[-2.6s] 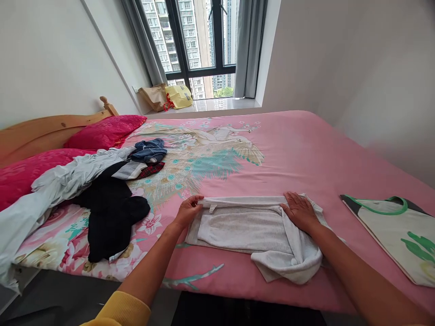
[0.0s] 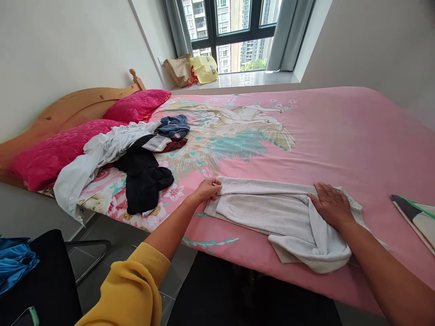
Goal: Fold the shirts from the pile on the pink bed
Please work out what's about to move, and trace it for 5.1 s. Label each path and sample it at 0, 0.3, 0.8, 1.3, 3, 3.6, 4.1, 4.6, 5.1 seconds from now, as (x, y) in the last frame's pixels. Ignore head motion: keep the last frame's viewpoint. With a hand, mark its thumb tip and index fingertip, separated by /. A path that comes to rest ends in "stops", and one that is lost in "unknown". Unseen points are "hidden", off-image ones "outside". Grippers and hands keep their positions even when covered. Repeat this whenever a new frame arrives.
light grey long-sleeved shirt: (279, 215) (279, 214) (278, 214) (278, 215) (276, 208) (272, 203) (289, 208) (291, 207) (305, 205)
left hand: (222, 188)/(221, 185) (223, 177)/(219, 178) (220, 195)/(227, 187) (223, 180)/(223, 180) (220, 192)/(213, 190) (296, 268)/(302, 243) (326, 242)/(331, 240) (321, 206)/(330, 207) (322, 196)/(324, 198)
right hand: (311, 194)/(315, 184) (310, 194)/(315, 184) (310, 194)/(315, 184) (310, 193)/(314, 184) (399, 233)/(388, 230) (376, 260)/(371, 247) (385, 263)/(377, 250) (392, 272)/(380, 251) (406, 270)/(386, 251)

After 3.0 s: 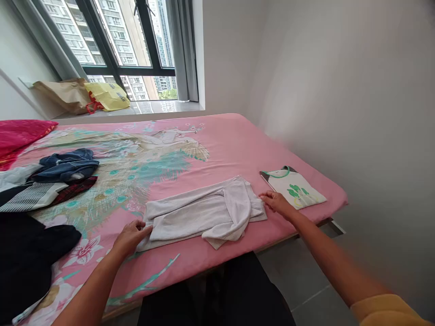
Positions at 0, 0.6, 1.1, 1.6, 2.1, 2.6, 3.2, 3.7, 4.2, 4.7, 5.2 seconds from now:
light grey long-sleeved shirt: (204, 214) (201, 211) (203, 210) (203, 210) (208, 205) (206, 206) stops
left hand: (152, 226)/(145, 227) (222, 253)/(219, 231) (233, 221)/(236, 218) (227, 198)/(233, 197) (225, 191)/(227, 192) (223, 192)/(225, 187) (253, 224)/(255, 207) (254, 228)/(254, 212) (157, 229)/(158, 221) (157, 231)/(156, 222) (158, 222)/(157, 225)
right hand: (260, 196)/(259, 197) (262, 217)/(259, 210) (264, 217)/(261, 211) (267, 220)/(262, 211) (270, 215)/(262, 209) (266, 206)/(269, 212) (274, 202)/(272, 206) (257, 217)/(253, 203) (254, 210)/(250, 204) (230, 198)/(230, 202) (227, 197)/(227, 202)

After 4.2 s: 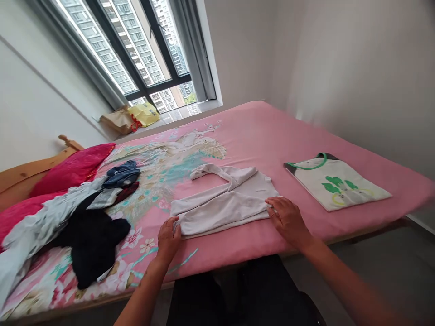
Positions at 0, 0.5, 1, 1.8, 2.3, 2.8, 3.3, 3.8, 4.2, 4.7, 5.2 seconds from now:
light grey long-sleeved shirt: (226, 205) (223, 207) (224, 207) (222, 207) (220, 208) (220, 206) (226, 214) stops
left hand: (178, 225)/(179, 218) (179, 226)/(178, 218) (178, 219)/(178, 221) (174, 228)/(173, 216) (173, 227)/(179, 217) (197, 227)/(195, 212) (169, 249)/(182, 234) (164, 248)/(177, 239) outside outside (168, 290)/(171, 285)
right hand: (269, 210)/(265, 202) (245, 196)/(246, 199) (242, 195)/(243, 200) (242, 193)/(240, 190) (234, 204)/(230, 199) (236, 211)/(236, 196) (277, 218)/(260, 209) (276, 218)/(262, 212) outside/(268, 312) outside/(275, 310) (266, 325)/(260, 312)

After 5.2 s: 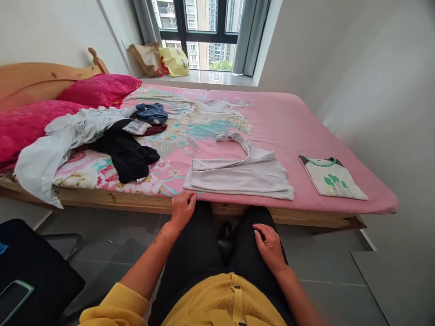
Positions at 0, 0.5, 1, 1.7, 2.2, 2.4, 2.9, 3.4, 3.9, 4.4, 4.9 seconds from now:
light grey long-sleeved shirt: (238, 176) (233, 177) (232, 181) (231, 184) (231, 183) (231, 181) (231, 180) (229, 179) (231, 183) (233, 180) (229, 180)
left hand: (194, 196)/(195, 195) (202, 170)/(203, 168) (201, 158)/(202, 160) (191, 142)/(190, 143) (197, 150)/(201, 149) (197, 146)/(199, 149) (198, 147)/(197, 150) (197, 144)/(197, 145) (198, 151)/(200, 146) (192, 149)/(195, 151) (188, 164)/(191, 167)
right hand: (255, 231)/(252, 226) (251, 162)/(244, 158) (250, 153)/(247, 154) (249, 156)/(248, 155) (248, 156)/(247, 155) (249, 154)/(248, 153) (249, 145)/(249, 148) (235, 150)/(231, 150) (245, 148)/(240, 148) (249, 152)/(246, 153) (250, 162)/(246, 165)

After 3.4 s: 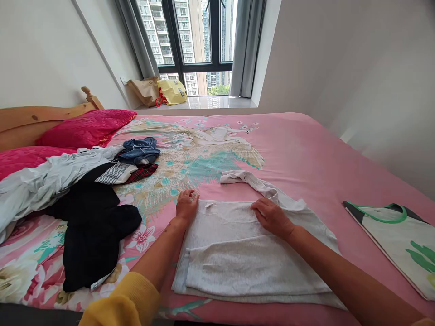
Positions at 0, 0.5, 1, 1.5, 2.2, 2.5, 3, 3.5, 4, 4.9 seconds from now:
light grey long-sleeved shirt: (250, 246) (252, 247) (258, 252) (251, 254) (257, 255) (257, 255) (264, 257) (259, 255) stops
left hand: (200, 197)/(200, 196) (201, 205)/(203, 195) (192, 212)/(196, 213) (185, 243)/(191, 247) (205, 254)/(210, 247) (213, 269)/(224, 255) (209, 277)/(221, 274) (207, 250)/(210, 243) (220, 239)/(220, 237) (236, 183)/(228, 182)
right hand: (257, 210)/(252, 209) (269, 200)/(260, 197) (281, 213)/(276, 214) (288, 234)/(281, 238) (290, 243)/(287, 238) (293, 254)/(288, 250) (314, 298)/(305, 294) (290, 235)/(283, 234) (290, 244)/(280, 240) (286, 242)/(280, 240)

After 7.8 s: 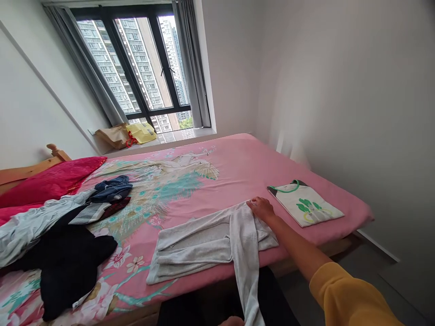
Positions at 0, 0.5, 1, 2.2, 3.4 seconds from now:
right hand: (252, 203)/(253, 202) (240, 214)/(236, 211) (226, 226)/(224, 226) (217, 230)/(215, 230) (213, 230)/(213, 230)

